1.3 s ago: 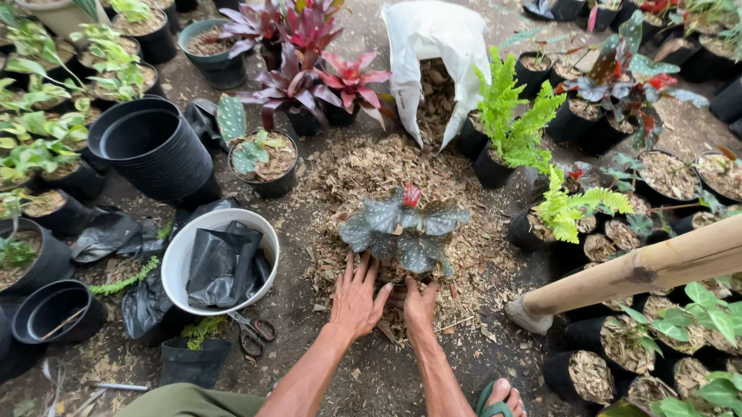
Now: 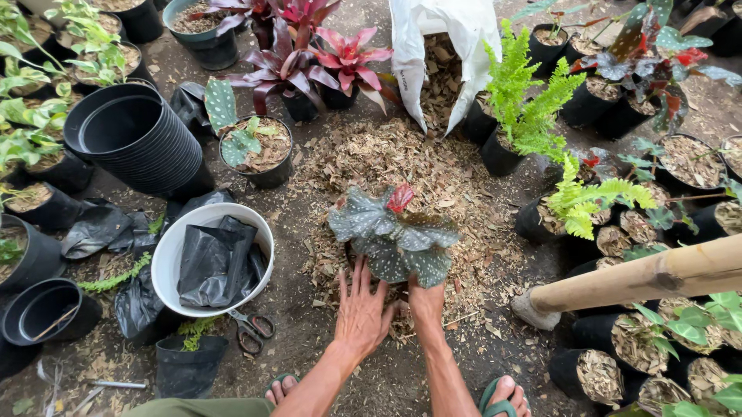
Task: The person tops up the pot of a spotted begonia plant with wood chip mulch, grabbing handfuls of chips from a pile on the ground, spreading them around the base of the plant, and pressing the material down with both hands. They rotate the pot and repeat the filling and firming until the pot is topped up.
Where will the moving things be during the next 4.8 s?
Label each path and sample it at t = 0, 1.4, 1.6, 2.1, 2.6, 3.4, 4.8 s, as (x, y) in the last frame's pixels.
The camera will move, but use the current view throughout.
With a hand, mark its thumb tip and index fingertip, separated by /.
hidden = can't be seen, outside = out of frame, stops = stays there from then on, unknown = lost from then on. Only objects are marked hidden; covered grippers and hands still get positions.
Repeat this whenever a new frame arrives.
spotted begonia in black pot: (392, 241) (382, 245) (384, 254) (388, 233) (386, 236) (382, 243) (381, 245)
left hand: (397, 300)/(385, 271) (360, 270)/(354, 259) (351, 261)/(354, 252) (309, 267)/(319, 278) (371, 277)/(346, 246) (388, 271)/(382, 234) (397, 296)/(390, 264)
right hand: (413, 275)/(417, 263) (441, 274)/(435, 273) (433, 254)/(426, 251) (415, 259)/(412, 261) (405, 261)/(409, 264) (415, 259)/(426, 252) (410, 267)/(412, 263)

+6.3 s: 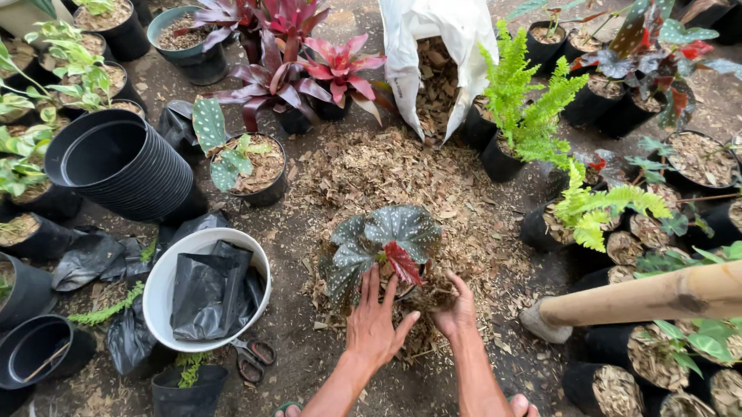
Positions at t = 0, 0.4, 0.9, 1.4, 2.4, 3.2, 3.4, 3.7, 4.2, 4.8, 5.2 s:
spotted begonia in black pot: (384, 255) (385, 254) (384, 249) (380, 248) (380, 257) (380, 254) (380, 253) (380, 251) (384, 253) (397, 235) (414, 241)
left hand: (418, 312)/(392, 272) (409, 295)/(390, 262) (395, 261)/(401, 265) (378, 246)/(388, 268) (392, 304)/(371, 271) (383, 296)/(355, 262) (378, 300)/(352, 265) (381, 295)/(356, 259) (379, 287)/(377, 287) (386, 296)/(353, 266) (346, 250)/(366, 267)
right hand: (448, 264)/(434, 263) (447, 269)/(440, 269) (424, 280)/(421, 274) (422, 271)/(412, 256) (434, 279)/(443, 277) (437, 279)/(436, 274) (419, 292)/(415, 281) (407, 270)/(403, 264) (443, 265)/(457, 265) (443, 253)/(434, 258) (451, 241)/(445, 239)

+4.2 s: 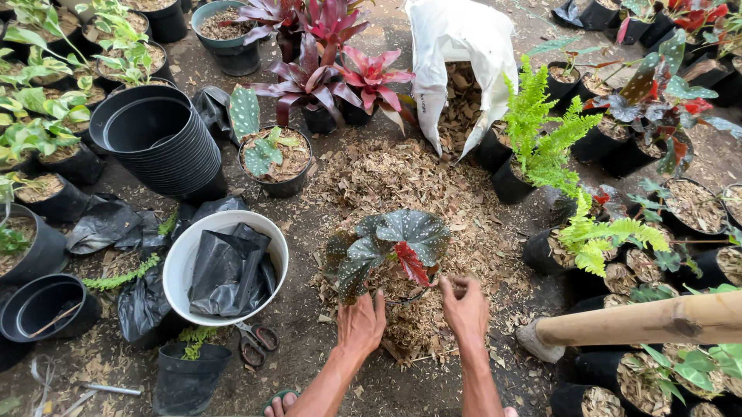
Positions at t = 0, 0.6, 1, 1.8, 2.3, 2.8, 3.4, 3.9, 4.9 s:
spotted begonia in black pot: (392, 257) (404, 242) (421, 250) (359, 210) (366, 228) (389, 258) (388, 257) (387, 245) (384, 245)
left hand: (384, 289)/(381, 289) (390, 298)/(360, 266) (357, 250)/(372, 269) (338, 245)/(330, 233) (350, 270)/(336, 263) (387, 297)/(350, 282) (409, 311)/(410, 329) (405, 252)/(404, 245) (413, 246)/(410, 232)
right hand: (445, 277)/(458, 279) (446, 265)/(437, 269) (456, 254)/(449, 252) (401, 255)/(412, 239) (396, 295)/(402, 259) (434, 286)/(446, 273) (452, 280)/(448, 284) (446, 282)/(441, 278) (429, 250)/(426, 234)

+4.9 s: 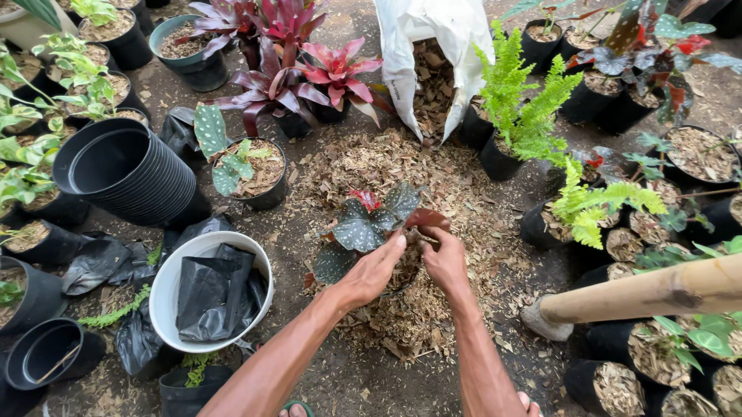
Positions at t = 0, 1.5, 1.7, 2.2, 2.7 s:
left hand: (399, 242)/(398, 226) (405, 246)/(400, 243) (396, 235)/(394, 229) (399, 235)/(400, 230) (410, 287)/(402, 267)
right hand: (422, 240)/(417, 224) (438, 267)/(436, 264) (427, 259)/(426, 250) (421, 254)/(407, 236) (414, 253)/(424, 234)

